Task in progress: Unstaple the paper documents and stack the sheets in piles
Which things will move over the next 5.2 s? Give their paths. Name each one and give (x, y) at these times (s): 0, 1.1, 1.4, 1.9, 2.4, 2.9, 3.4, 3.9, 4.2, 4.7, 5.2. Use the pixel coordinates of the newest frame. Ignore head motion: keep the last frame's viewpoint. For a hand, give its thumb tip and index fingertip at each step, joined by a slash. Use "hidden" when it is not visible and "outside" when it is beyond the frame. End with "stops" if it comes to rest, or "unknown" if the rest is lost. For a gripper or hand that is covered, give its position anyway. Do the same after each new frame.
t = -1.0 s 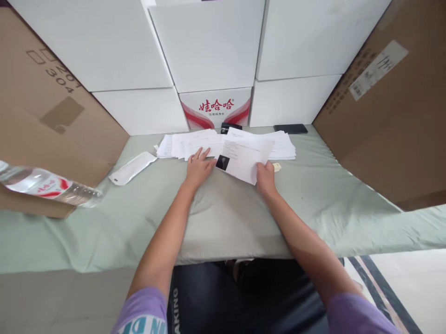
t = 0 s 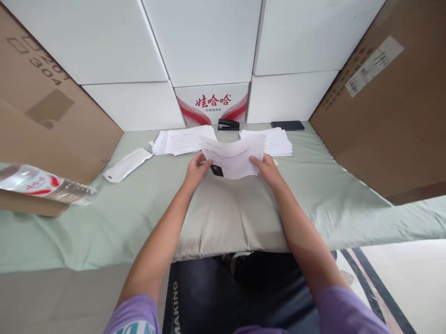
white document with black picture: (233, 157) (221, 162) (224, 162) (222, 162) (222, 176) (225, 179) stops
cream stapler: (275, 162) (275, 162) (275, 162) (275, 162) (260, 167) (256, 167) (256, 167) (253, 167) (254, 167) (264, 164) (261, 165)
left hand: (212, 161)/(209, 153) (202, 159)/(201, 150) (207, 162)/(205, 159) (208, 161)/(208, 156) (211, 171)/(211, 171) (213, 173)/(213, 172) (212, 173)/(212, 173) (213, 173)/(212, 174) (213, 174)/(212, 173) (212, 172)/(211, 171) (211, 170)/(211, 171)
right hand: (251, 155)/(247, 156) (241, 164)/(238, 161) (244, 168)/(240, 167) (242, 169)/(238, 169) (259, 159)/(259, 161) (253, 161)/(252, 165) (253, 150)/(251, 153) (243, 154)/(248, 163) (245, 156)/(246, 160) (245, 157)/(244, 159) (248, 151)/(245, 155)

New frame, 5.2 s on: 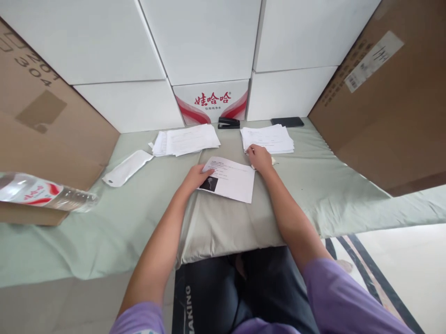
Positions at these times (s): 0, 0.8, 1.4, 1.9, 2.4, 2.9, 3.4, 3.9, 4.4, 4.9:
white document with black picture: (227, 179) (204, 153) (205, 151) (281, 124) (269, 135) (269, 135) (272, 135) (272, 134) (272, 136) (272, 139)
left hand: (215, 169)/(214, 170) (190, 156)/(188, 154) (192, 156)/(192, 154) (197, 158)/(198, 158) (200, 159)/(200, 160) (201, 160)/(201, 161) stops
right hand: (250, 149)/(247, 153) (229, 158)/(229, 156) (218, 160)/(218, 166) (271, 142)/(270, 131) (264, 149)/(261, 143) (264, 145)/(264, 137) (260, 144)/(259, 147) (257, 143)/(260, 139) unknown

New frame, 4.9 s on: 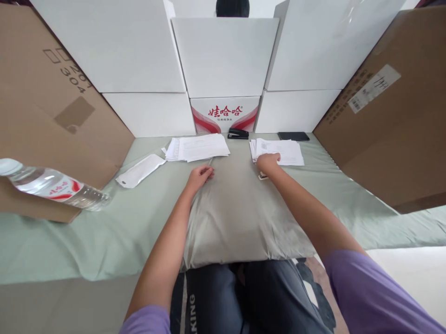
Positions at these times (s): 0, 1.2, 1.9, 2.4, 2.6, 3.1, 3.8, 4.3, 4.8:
white document with round stamps: (204, 147) (204, 147) (207, 147) (203, 147) (201, 150) (187, 148) (149, 145) (186, 149) (230, 157)
left hand: (213, 169)/(213, 171) (210, 166)/(211, 168) (210, 167)/(212, 168) (210, 171)/(207, 157) (209, 168)/(203, 155) (185, 161)/(186, 166) (146, 160)/(144, 158) (178, 155)/(182, 150) (215, 167)/(210, 160)
right hand: (260, 170)/(262, 164) (232, 158)/(230, 146) (231, 151)/(228, 150) (222, 149)/(222, 147) (217, 150)/(218, 148) (214, 169)/(214, 154) (211, 167)/(207, 164) (215, 164)/(211, 155) (243, 175)/(241, 164)

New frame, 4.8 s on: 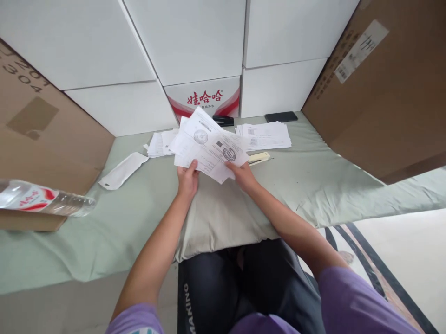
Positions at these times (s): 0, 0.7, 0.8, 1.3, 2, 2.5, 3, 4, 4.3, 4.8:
white document with round stamps: (210, 146) (212, 160) (212, 163) (213, 163) (212, 162) (212, 161) (216, 162) (215, 168) (220, 177) (221, 176)
left hand: (196, 158)/(191, 151) (195, 161)/(189, 154) (192, 160)/(187, 154) (200, 164)/(197, 159) (200, 164)/(198, 159) (197, 161)/(194, 158) (199, 164)/(198, 162) (196, 160)/(198, 160) (203, 167)/(205, 171) (204, 168)/(204, 169)
right hand: (225, 163)/(224, 152) (233, 164)/(228, 155) (233, 163)/(229, 153) (234, 163)/(229, 163) (234, 164)/(230, 165) (240, 159)/(234, 155) (242, 156)/(240, 159) (251, 151)/(247, 150) (257, 153)/(254, 153) (252, 154)/(250, 159)

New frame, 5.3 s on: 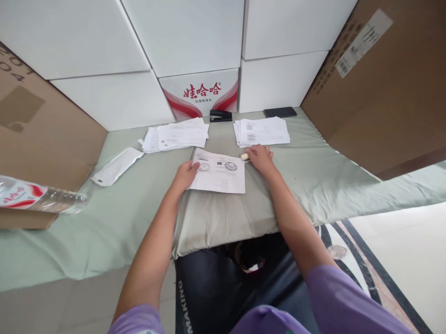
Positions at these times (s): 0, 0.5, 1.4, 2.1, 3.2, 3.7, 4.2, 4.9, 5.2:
left hand: (200, 163)/(202, 165) (201, 164)/(202, 166) (200, 164)/(202, 167) (195, 158)/(192, 152) (245, 160)/(238, 163) (247, 159)/(238, 161) (242, 157)/(236, 163) (244, 163)/(242, 159) (243, 162)/(243, 159)

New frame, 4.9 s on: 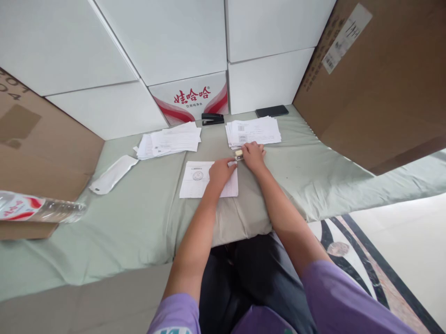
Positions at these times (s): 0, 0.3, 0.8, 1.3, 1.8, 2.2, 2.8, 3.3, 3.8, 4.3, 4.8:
white document with round stamps: (209, 179) (209, 179) (210, 178) (208, 177) (205, 172) (221, 148) (217, 145) (204, 141) (221, 130) (255, 128) (263, 123)
cream stapler: (245, 153) (245, 152) (244, 153) (245, 153) (254, 150) stops
left hand: (236, 164)/(234, 161) (235, 164)/(235, 161) (228, 157)/(230, 157) (222, 152)/(225, 151) (212, 146)/(213, 144) (196, 145)/(190, 142) (192, 143)/(187, 157) (176, 144)/(178, 158) (190, 143)/(195, 152) (188, 142)/(195, 148) (189, 142)/(196, 148)
right hand: (243, 146)/(241, 152) (243, 146)/(241, 151) (243, 146)/(241, 151) (240, 146)/(239, 149) (222, 161)/(222, 163) (245, 139)/(247, 146) (242, 139)/(242, 145) (227, 153)/(227, 151) (235, 140)/(234, 147) (253, 139)/(251, 137) (258, 132)/(254, 130)

